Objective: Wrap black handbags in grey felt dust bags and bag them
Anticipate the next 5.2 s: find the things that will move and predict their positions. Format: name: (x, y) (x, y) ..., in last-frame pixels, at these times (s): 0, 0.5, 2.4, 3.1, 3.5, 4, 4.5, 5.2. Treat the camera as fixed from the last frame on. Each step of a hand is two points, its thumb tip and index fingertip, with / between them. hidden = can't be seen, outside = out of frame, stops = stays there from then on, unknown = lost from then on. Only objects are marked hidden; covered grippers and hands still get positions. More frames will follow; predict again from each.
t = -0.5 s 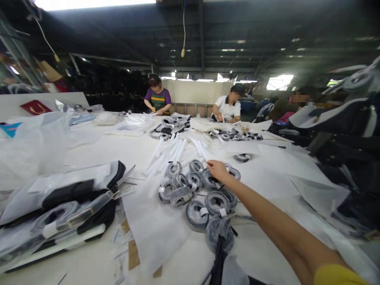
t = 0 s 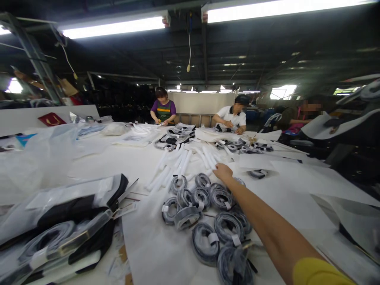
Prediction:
translucent white wrapping strip: (213, 161) outside hidden hidden hidden hidden hidden hidden
right hand: (211, 166)/(213, 164) outside/(367, 272) unknown

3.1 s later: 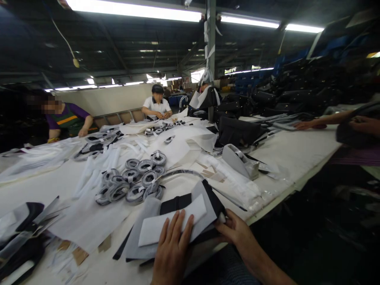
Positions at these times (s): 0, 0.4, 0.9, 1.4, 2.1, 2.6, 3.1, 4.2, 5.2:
black handbag with grey wrap: (175, 222) (169, 209) (159, 205) (164, 208) (178, 213) (182, 215) stops
white foam pad: (173, 222) (154, 213) (141, 212) (144, 214) (179, 215) (185, 219) stops
translucent white wrapping strip: hidden hidden hidden (195, 251) (195, 251) (187, 179) (185, 180) (180, 197) (189, 220)
left hand: (181, 239)/(192, 217) (162, 223)/(167, 199) (158, 215)/(155, 192) (161, 219)/(162, 194) (189, 225)/(195, 210) (197, 232)/(203, 219) (197, 232)/(202, 218) (197, 231)/(202, 218) (199, 232)/(199, 223)
right hand: (213, 220)/(213, 218) (235, 189)/(230, 183) (238, 166)/(235, 167) (207, 221)/(205, 219) (226, 209)/(222, 203) (185, 184)/(192, 186) (185, 183)/(188, 186) (183, 202)/(182, 186) (200, 212)/(195, 204)

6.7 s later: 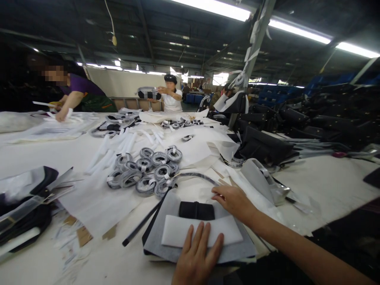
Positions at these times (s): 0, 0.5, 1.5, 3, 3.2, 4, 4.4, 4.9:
translucent white wrapping strip: (215, 198) (219, 214) (213, 216) (218, 219) (218, 219) (222, 215) (224, 213) outside
left hand: (216, 252)/(223, 235) (213, 252)/(222, 236) (219, 258)/(227, 246) (219, 257)/(225, 246) (220, 256)/(226, 245) (219, 248)/(225, 237) (216, 244)/(223, 230) (216, 245)/(223, 231)
right hand: (213, 195)/(212, 194) (229, 222)/(227, 230) (208, 215)/(200, 204) (218, 211)/(220, 216) (220, 210)/(220, 217) unknown

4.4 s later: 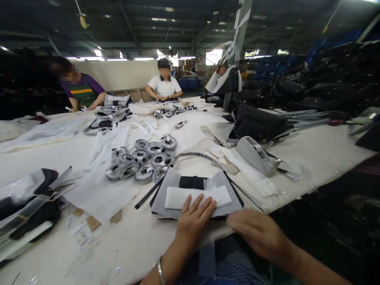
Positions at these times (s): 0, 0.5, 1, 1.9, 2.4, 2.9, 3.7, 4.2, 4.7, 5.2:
translucent white wrapping strip: (216, 188) (219, 259) (224, 251) (211, 194) (214, 193) (216, 193) (218, 257) (224, 265) (229, 258) (219, 206)
right hand: (236, 224)/(224, 219) (228, 253)/(213, 248) outside/(213, 272) (206, 188)/(210, 190) (209, 181)/(213, 184) (214, 182)/(209, 183) (229, 252)/(219, 249) (230, 261)/(218, 255) (242, 272)/(226, 264) (220, 193)/(215, 198)

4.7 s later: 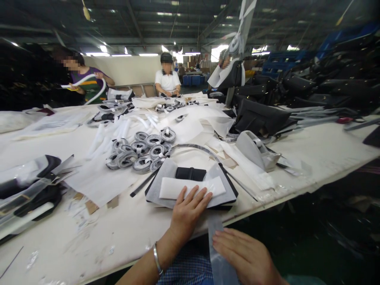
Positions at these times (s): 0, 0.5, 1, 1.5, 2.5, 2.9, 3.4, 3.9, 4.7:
translucent white wrapping strip: (218, 241) (213, 195) (211, 187) (211, 182) (213, 185) stops
right hand: (230, 255)/(215, 247) (215, 183)/(209, 188) (207, 184)/(213, 183) (206, 175)/(210, 174) (278, 133)/(270, 142) (297, 149)/(286, 153) (284, 167)/(283, 169) (265, 186)/(258, 185) (209, 185)/(211, 180)

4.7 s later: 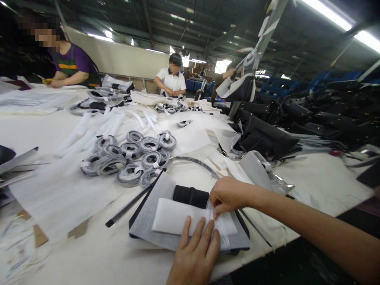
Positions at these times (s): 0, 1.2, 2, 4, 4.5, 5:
right hand: (214, 217)/(217, 209) (213, 210)/(216, 210) (210, 202)/(209, 192) unknown

